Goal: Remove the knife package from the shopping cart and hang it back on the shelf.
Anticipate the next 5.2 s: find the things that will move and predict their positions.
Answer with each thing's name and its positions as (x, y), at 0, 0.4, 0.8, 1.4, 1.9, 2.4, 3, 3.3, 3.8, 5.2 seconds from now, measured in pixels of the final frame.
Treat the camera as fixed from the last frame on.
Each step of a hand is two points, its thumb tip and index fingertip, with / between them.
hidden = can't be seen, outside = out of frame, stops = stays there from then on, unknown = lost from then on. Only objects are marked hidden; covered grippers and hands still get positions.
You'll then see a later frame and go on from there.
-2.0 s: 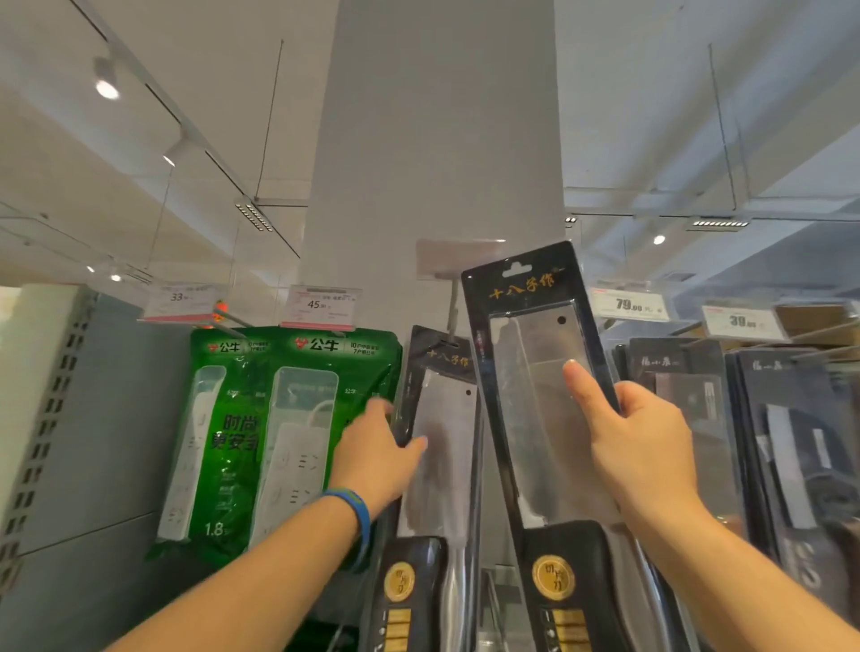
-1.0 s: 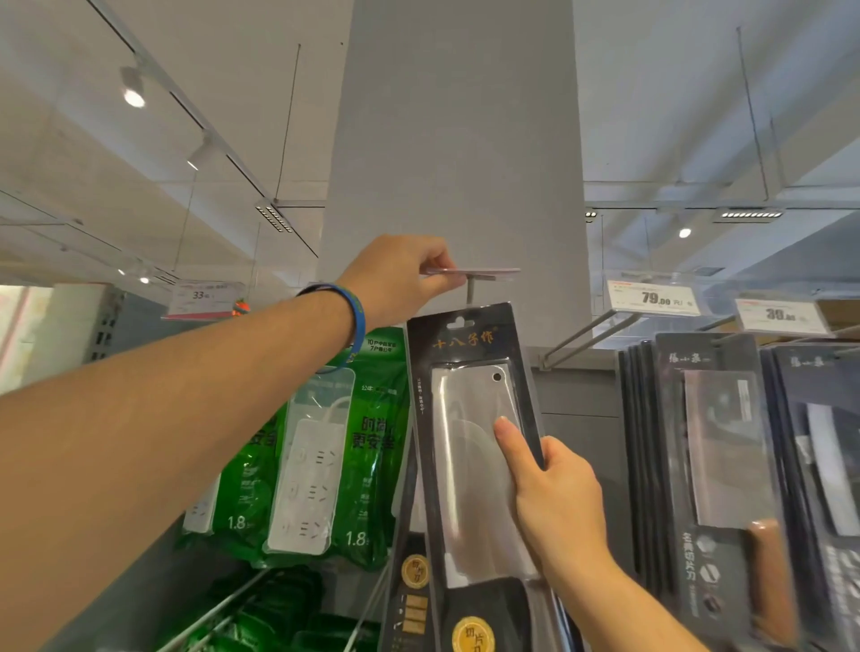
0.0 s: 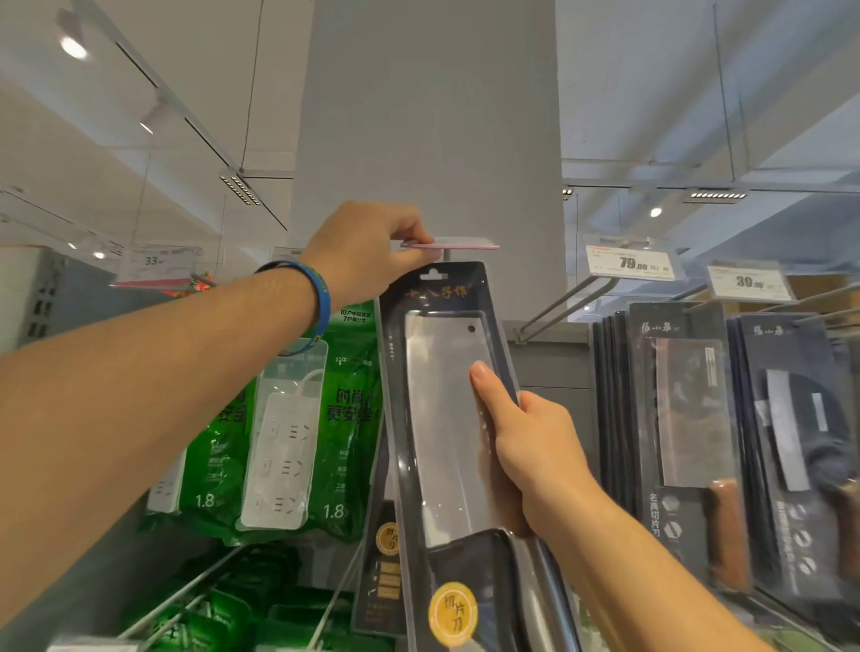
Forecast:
black cleaver package with round gold seal: (464, 464) (476, 468) (474, 470) (435, 474) (439, 456) (434, 479) hidden hidden hidden hidden
left hand: (438, 245)/(428, 242) (438, 243)/(429, 242) (440, 245)/(431, 243) (438, 259)/(433, 251) (412, 294)/(410, 250) outside unknown
right hand: (486, 367)/(499, 433) (492, 372)/(495, 432) (488, 376)/(499, 434) (459, 389)/(479, 416) (458, 413)/(493, 443) outside unknown

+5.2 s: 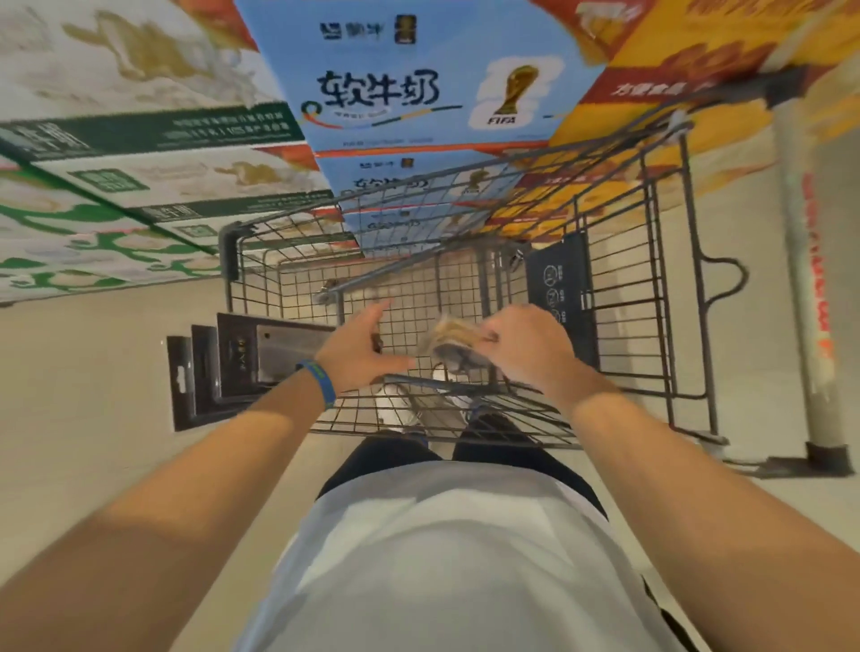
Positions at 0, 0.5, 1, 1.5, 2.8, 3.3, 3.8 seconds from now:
yellow cleaver package: (454, 343) (364, 266) (456, 306) (441, 332) (410, 316) (324, 464) outside
black cleaver package with gold calligraphy: (282, 355) (282, 355) (282, 355) (304, 357) (316, 328) (113, 307) outside
left hand: (418, 363)/(400, 307) (358, 247)/(380, 233) (286, 387)/(283, 390) (249, 366)/(219, 356) (164, 290)/(183, 301) (184, 446)/(245, 387) outside
right hand: (470, 340)/(484, 355) (391, 299)/(416, 261) (463, 323)/(489, 315) (445, 352)/(464, 339) (397, 336)/(400, 309) (283, 426)/(265, 374) outside

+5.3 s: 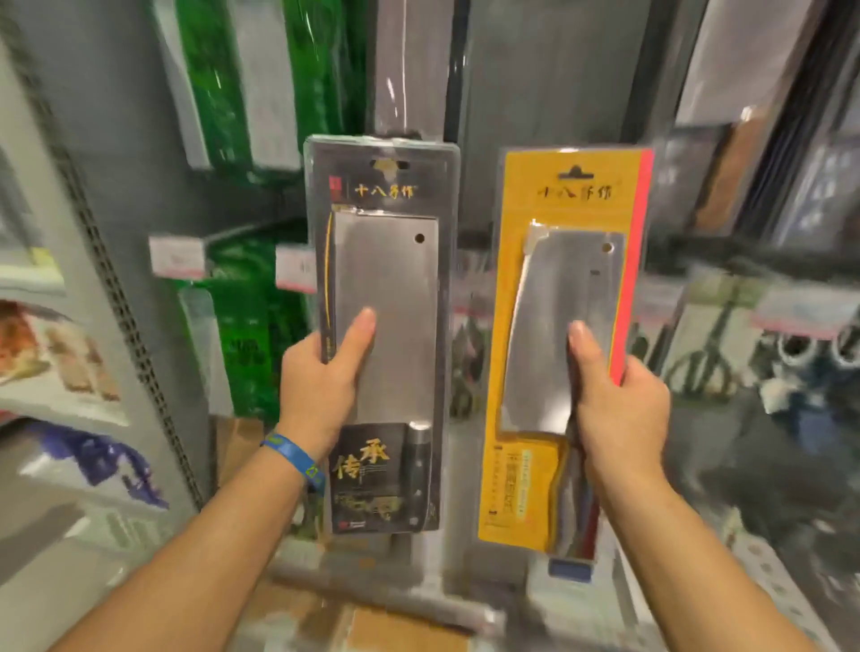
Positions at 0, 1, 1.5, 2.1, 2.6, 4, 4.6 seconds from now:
yellow cleaver package: (562, 352) (424, 54) (377, 55) (356, 34) (349, 46) (403, 103) (415, 77)
black cleaver package with gold calligraphy: (382, 336) (232, 87) (224, 51) outside outside (245, 24) (345, 39)
left hand: (368, 313)/(370, 342) outside/(219, 77) outside/(229, 3) outside outside outside outside/(344, 47)
right hand: (582, 330)/(583, 386) outside/(500, 130) outside/(500, 107) outside/(436, 66) outside/(428, 78) (434, 10)/(455, 85) (512, 24)/(496, 85)

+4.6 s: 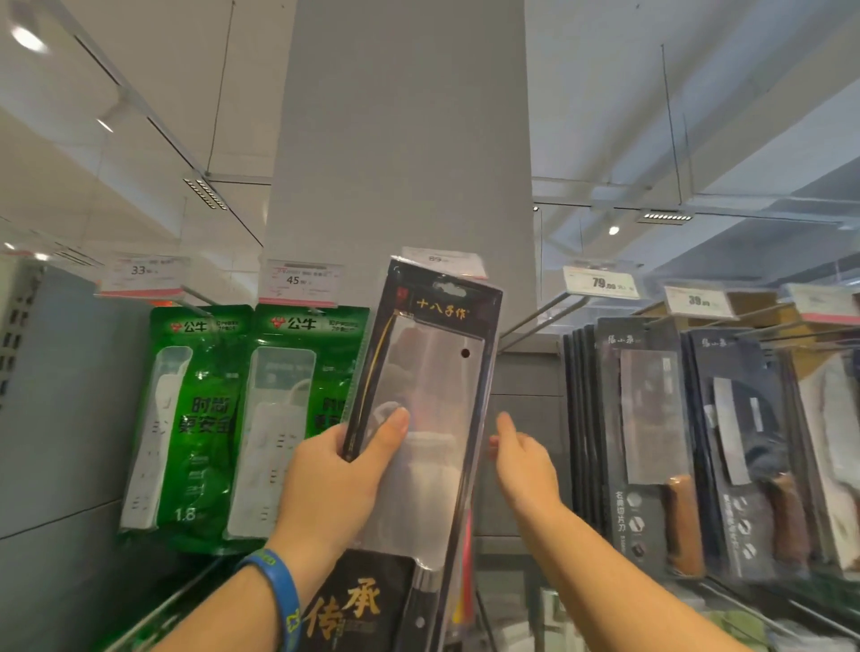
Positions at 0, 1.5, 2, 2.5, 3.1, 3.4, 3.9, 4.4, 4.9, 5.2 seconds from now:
black cleaver package with gold calligraphy: (410, 464) (638, 466) (599, 442) (603, 441) (604, 465) (591, 460) (546, 464) (556, 469) (597, 458) (597, 458)
white price tag holder marked 79: (601, 282) (612, 249) (600, 252) (604, 253) (608, 261) (611, 261) (602, 278) (614, 284) (640, 280) (640, 288)
left hand: (407, 420)/(390, 452) (607, 253)/(580, 271) (599, 250)/(590, 260) (598, 254)/(596, 256) (606, 259)/(604, 260) (609, 262)/(604, 261) (595, 279)/(602, 261) (596, 280)/(595, 265) (656, 340)/(644, 311) (818, 629)/outside
right hand: (502, 414)/(487, 449) (655, 424)/(632, 437) (622, 373)/(603, 398) (612, 368)/(605, 395) (612, 379)/(613, 430) (597, 385)/(610, 429) (556, 387)/(572, 402) (575, 429)/(580, 450) (673, 430)/(668, 469) outside

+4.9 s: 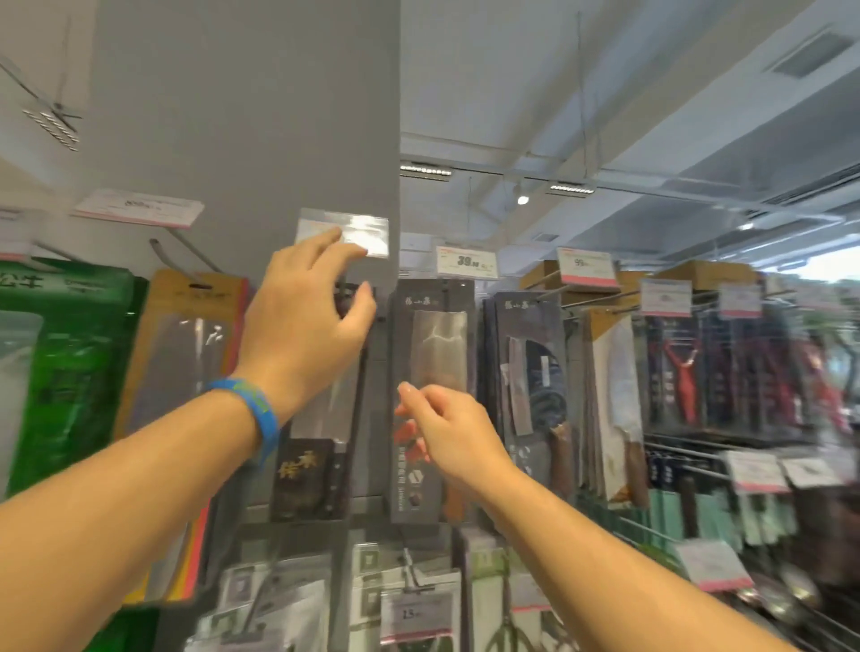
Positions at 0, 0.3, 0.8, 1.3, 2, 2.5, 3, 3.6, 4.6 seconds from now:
left hand: (363, 297)/(363, 266) (469, 562)/(490, 577) unknown
right hand: (404, 388)/(403, 426) (575, 601)/(561, 632) unknown

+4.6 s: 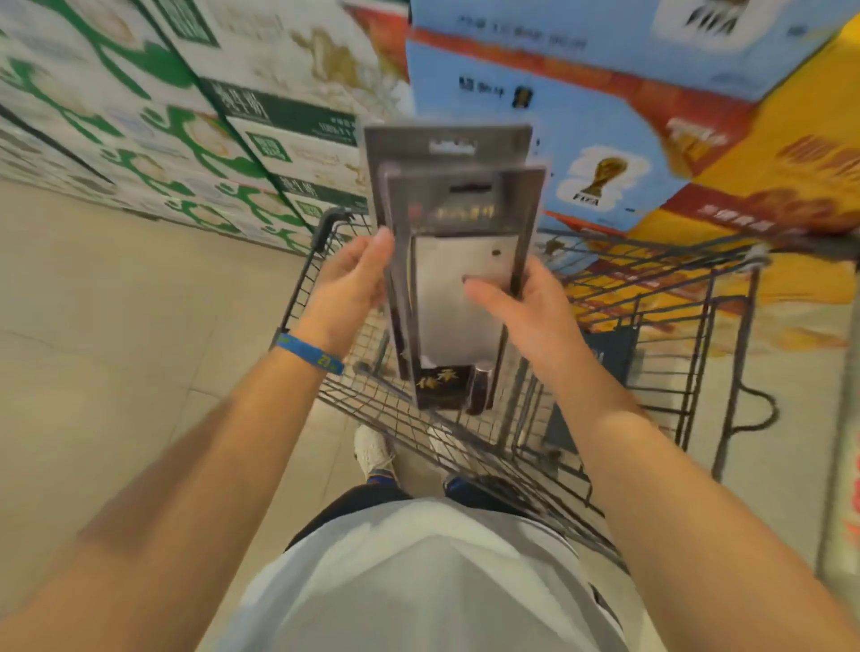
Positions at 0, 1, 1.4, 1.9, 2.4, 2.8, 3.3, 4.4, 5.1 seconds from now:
black cleaver package with gold calligraphy: (457, 296) (117, 486) outside hidden hidden hidden hidden hidden hidden
black cleaver package with gold calligraphy: (383, 249) outside hidden hidden hidden hidden hidden hidden hidden
left hand: (396, 237)/(398, 277) outside outside unknown
right hand: (461, 275)/(471, 248) outside/(27, 522) outside unknown

